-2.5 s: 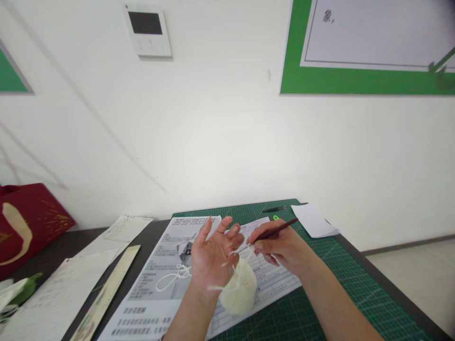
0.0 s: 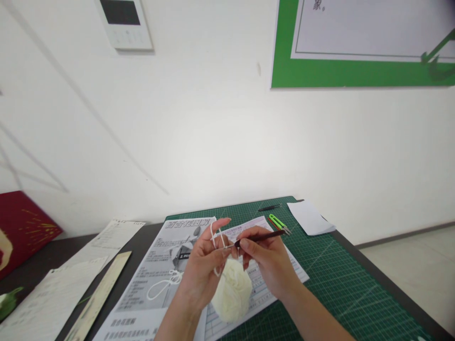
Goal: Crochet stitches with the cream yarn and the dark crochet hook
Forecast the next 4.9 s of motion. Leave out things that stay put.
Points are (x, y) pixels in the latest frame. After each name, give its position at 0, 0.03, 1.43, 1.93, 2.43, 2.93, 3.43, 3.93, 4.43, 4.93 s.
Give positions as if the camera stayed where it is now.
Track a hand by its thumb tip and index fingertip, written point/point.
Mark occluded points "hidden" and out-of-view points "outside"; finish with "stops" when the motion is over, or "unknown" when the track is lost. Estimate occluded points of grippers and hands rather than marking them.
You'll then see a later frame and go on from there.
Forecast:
dark crochet hook: (255, 239) (254, 239) (251, 239) (265, 251) (256, 267) (246, 255) (256, 258) (261, 257) (275, 267) (263, 294)
cream yarn with crochet stitches: (229, 249) (228, 250) (228, 249) (230, 242) (226, 245) (220, 273) (223, 281) (224, 281) (225, 278) (224, 272)
left hand: (232, 247)/(228, 219) (232, 246)/(228, 219) (225, 251)/(217, 219) (228, 241)/(213, 218) (226, 253)/(212, 212) (213, 275)/(216, 225) (216, 281)/(221, 233) (216, 281)/(223, 232) (218, 275)/(225, 229) (217, 274)/(226, 225)
right hand: (240, 242)/(240, 240) (241, 241)/(241, 239) (252, 236)/(249, 235) (253, 252)/(252, 244) (248, 269)/(241, 258) (256, 245)/(247, 250) (270, 244)/(258, 253) (278, 247)/(264, 255) (289, 270)/(269, 271) (271, 332)/(253, 304)

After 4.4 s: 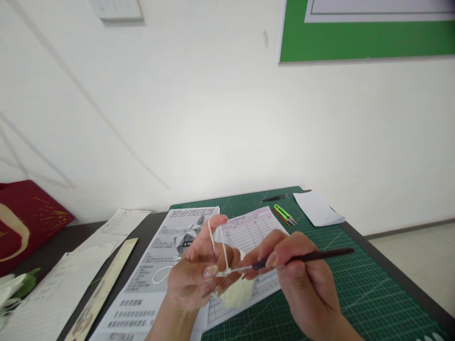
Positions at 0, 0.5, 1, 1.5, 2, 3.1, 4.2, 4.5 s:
dark crochet hook: (281, 262) (266, 294) (242, 291) (246, 277) (287, 255) (266, 230) (256, 272) (262, 256)
cream yarn with crochet stitches: (225, 272) (223, 266) (224, 256) (225, 247) (227, 255) (238, 239) (232, 239) (229, 247)
left hand: (216, 269)/(224, 220) (215, 267)/(225, 216) (215, 255)/(214, 201) (215, 249)/(190, 199) (218, 253)/(212, 200) (236, 242)/(216, 208) (233, 246)/(221, 204) (225, 255)/(222, 204)
right hand: (296, 266)/(274, 266) (274, 336)/(255, 306) (245, 303)/(239, 277) (251, 294)/(240, 289) (286, 260)/(279, 257) (268, 224)/(260, 226) (259, 283)/(244, 266) (257, 262)/(253, 258)

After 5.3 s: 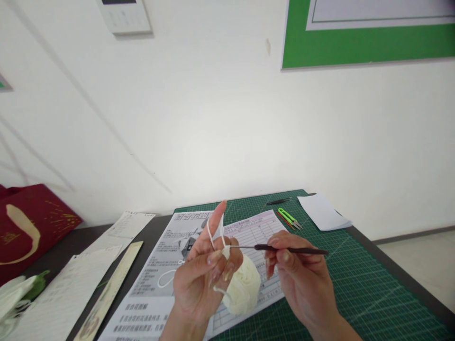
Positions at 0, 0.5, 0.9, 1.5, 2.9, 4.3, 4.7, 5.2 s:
dark crochet hook: (276, 248) (275, 240) (268, 237) (271, 268) (274, 249) (262, 242) stops
cream yarn with crochet stitches: (225, 252) (234, 254) (244, 247) (235, 251) (223, 263) (235, 259) (236, 254) (234, 249)
left hand: (220, 254)/(226, 207) (227, 256)/(226, 210) (242, 254)/(230, 213) (231, 256)/(239, 212) (218, 262)/(236, 222) (235, 261)/(247, 231) (237, 252)/(240, 231) (238, 252)/(240, 229)
right hand: (281, 253)/(280, 247) (278, 234)/(272, 233) (272, 233)/(266, 231) (262, 270)/(257, 261) (284, 249)/(279, 248) (265, 232)/(259, 238) (263, 233)/(256, 238) (262, 233)/(256, 236)

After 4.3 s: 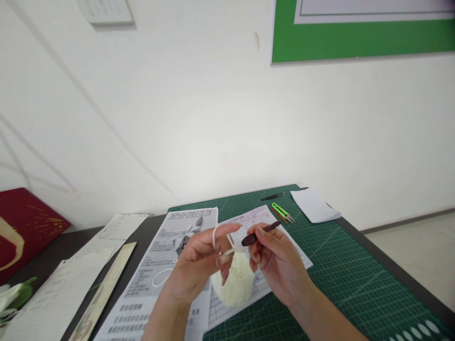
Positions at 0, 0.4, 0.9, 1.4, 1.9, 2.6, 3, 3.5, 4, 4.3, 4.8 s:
dark crochet hook: (252, 238) (250, 238) (250, 236) (251, 233) (267, 260) (251, 247) (257, 251) (265, 253) (270, 255) stops
cream yarn with crochet stitches: (225, 256) (226, 251) (225, 247) (225, 244) (230, 235) (216, 259) (222, 272) stops
left hand: (225, 258)/(237, 228) (227, 249)/(231, 228) (229, 249)/(231, 226) (224, 250)/(224, 218) (230, 238)/(224, 217) (210, 261)/(226, 222) (211, 272)/(229, 234) (211, 274)/(230, 233) (212, 269)/(230, 231) stops
right hand: (255, 228)/(250, 234) (254, 229)/(247, 235) (253, 229)/(247, 233) (256, 226)/(251, 229) (250, 259)/(245, 243) (261, 245)/(251, 242) (269, 242)/(259, 248) (280, 247)/(265, 254) (282, 258)/(268, 261) (283, 252)/(270, 257) (283, 254)/(270, 259)

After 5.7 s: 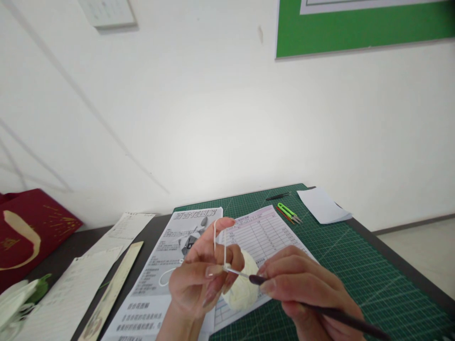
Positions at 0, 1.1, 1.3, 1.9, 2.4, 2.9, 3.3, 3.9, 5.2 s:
dark crochet hook: (295, 298) (258, 283) (264, 282) (286, 255) (267, 238) (263, 238) stops
cream yarn with crochet stitches: (225, 268) (230, 252) (231, 252) (231, 256) (233, 257) (234, 248) (236, 247) (233, 251) (239, 253)
left hand: (218, 268)/(234, 224) (230, 251)/(216, 213) (229, 250)/(219, 217) (228, 256)/(230, 219) (236, 253)/(231, 219) (243, 261)/(239, 223) (234, 250)/(241, 227) (231, 254)/(242, 226) (239, 254)/(243, 221)
right hand: (286, 310)/(264, 297) (262, 304)/(252, 289) (265, 296)/(255, 286) (285, 258)/(278, 255) (271, 231)/(264, 234) (264, 232)/(259, 234) stops

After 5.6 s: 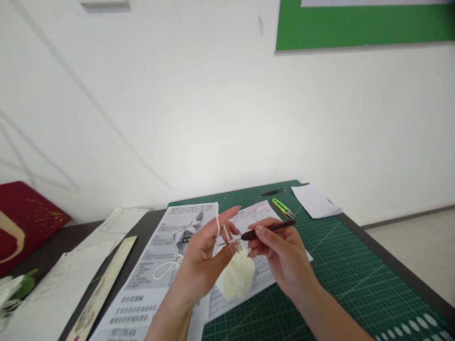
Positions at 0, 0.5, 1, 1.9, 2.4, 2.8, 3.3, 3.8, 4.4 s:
dark crochet hook: (256, 233) (256, 234) (266, 231) (256, 234) (260, 230) (271, 258) (259, 252) (263, 243) (264, 244)
cream yarn with crochet stitches: (233, 244) (233, 242) (236, 236) (229, 244) (233, 233) (233, 232) (227, 245) (217, 249) (217, 255)
left hand: (238, 243)/(238, 211) (240, 238)/(227, 204) (237, 235)/(208, 198) (233, 248)/(227, 203) (232, 235)/(197, 196) (230, 234)/(178, 206) (219, 247)/(206, 197) (210, 251)/(205, 196) (209, 257)/(207, 196)
right hand: (256, 228)/(253, 229) (257, 228)/(254, 229) (263, 229)/(259, 225) (252, 231)/(250, 231) (259, 226)/(254, 223) (253, 254)/(252, 242) (257, 257)/(256, 250) (266, 247)/(262, 237) (271, 248)/(269, 244)

